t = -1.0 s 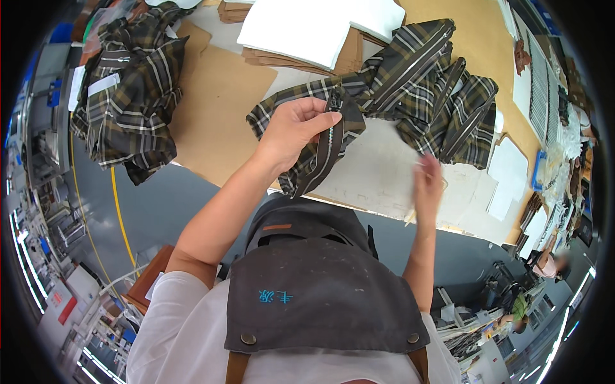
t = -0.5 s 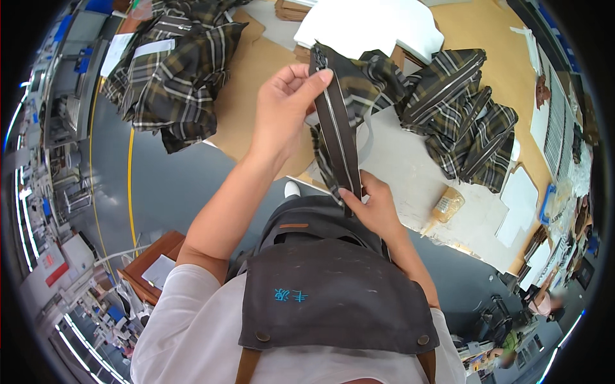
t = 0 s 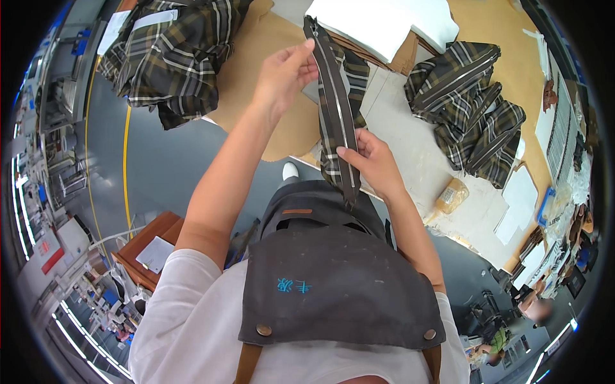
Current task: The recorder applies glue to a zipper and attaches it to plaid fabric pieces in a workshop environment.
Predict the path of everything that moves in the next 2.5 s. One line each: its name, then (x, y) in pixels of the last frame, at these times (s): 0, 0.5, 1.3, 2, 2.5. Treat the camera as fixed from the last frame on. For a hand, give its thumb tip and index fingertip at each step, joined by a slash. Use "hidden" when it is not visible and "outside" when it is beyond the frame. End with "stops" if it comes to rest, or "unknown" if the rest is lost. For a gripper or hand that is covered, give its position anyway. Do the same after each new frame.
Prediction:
plaid fabric piece with dark brown zipper: (337, 106) (324, 101) (327, 97) (338, 102) (341, 102)
left hand: (308, 44)/(310, 51) (325, 165)/(314, 154) (326, 175)/(329, 169) (341, 174)/(347, 169) (346, 173)/(350, 165)
right hand: (340, 152)/(339, 143) (328, 130)/(329, 124) (331, 123)/(333, 118) (363, 163)/(356, 139) (367, 162)/(359, 140)

